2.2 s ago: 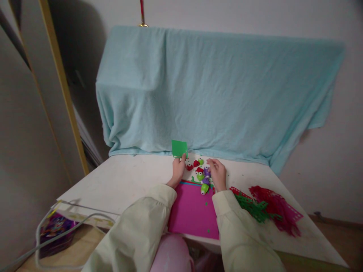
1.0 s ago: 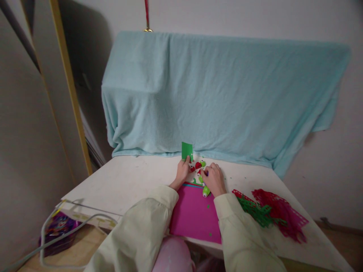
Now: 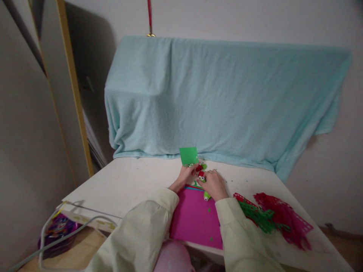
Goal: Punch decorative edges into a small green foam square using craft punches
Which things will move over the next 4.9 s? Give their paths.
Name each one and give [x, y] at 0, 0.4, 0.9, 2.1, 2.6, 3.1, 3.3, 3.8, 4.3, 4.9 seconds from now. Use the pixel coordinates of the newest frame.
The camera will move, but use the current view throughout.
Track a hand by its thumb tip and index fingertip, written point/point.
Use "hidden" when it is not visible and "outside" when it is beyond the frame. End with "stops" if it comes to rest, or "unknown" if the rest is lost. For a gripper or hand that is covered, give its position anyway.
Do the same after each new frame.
small green foam square: [189, 156] [188, 156] [187, 158] [189, 156] [188, 157] [190, 157] [190, 158] [191, 156] [193, 156] [197, 155]
lime green craft punch: [202, 179] [203, 178] [211, 165] [202, 164] [202, 167] [201, 168] stops
right hand: [199, 179]/[203, 179] [200, 178]/[202, 177] [212, 164]/[213, 161] [204, 165]/[203, 161] [208, 163]/[202, 166] [204, 165]/[202, 166] stops

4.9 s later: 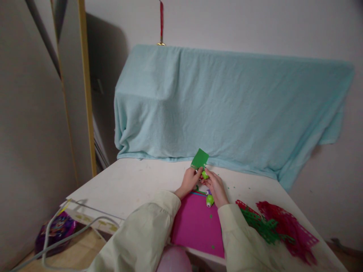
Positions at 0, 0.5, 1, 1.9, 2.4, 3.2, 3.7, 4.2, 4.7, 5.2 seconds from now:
small green foam square: [200, 159] [200, 159] [202, 160] [203, 161] [205, 163] [205, 163] [205, 165] [206, 164] [200, 162] [197, 162]
left hand: [202, 168]/[200, 175] [202, 168]/[201, 174] [203, 169]/[201, 177] [204, 170]/[203, 177] [204, 172]/[203, 181] [204, 171]/[204, 179] [205, 172]/[204, 182] [205, 172]/[205, 181] [205, 172]/[204, 176] [204, 170]/[203, 172]

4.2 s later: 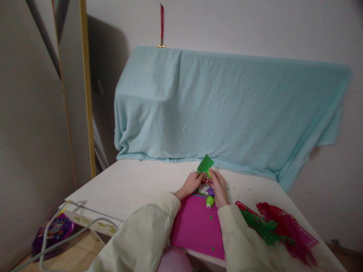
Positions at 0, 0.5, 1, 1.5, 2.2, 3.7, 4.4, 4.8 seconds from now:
small green foam square: [205, 165] [199, 163] [197, 163] [196, 165] [201, 164] stops
left hand: [205, 173]/[205, 182] [205, 173]/[204, 177] [204, 171]/[203, 173] [201, 170]/[201, 174] [201, 169]/[201, 172] [203, 171]/[203, 174] [204, 171]/[202, 178] [204, 172]/[202, 179]

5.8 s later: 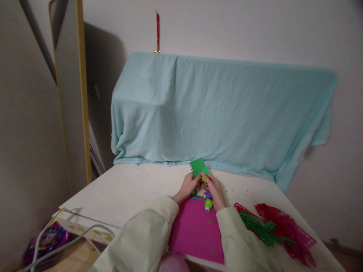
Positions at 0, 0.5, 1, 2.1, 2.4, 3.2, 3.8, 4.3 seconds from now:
left hand: [201, 174]/[200, 182] [203, 175]/[201, 183] [202, 176]/[201, 182] [201, 172]/[200, 180] [201, 171]/[200, 177] [200, 171]/[201, 172] [200, 171]/[201, 174] [201, 173]/[201, 176]

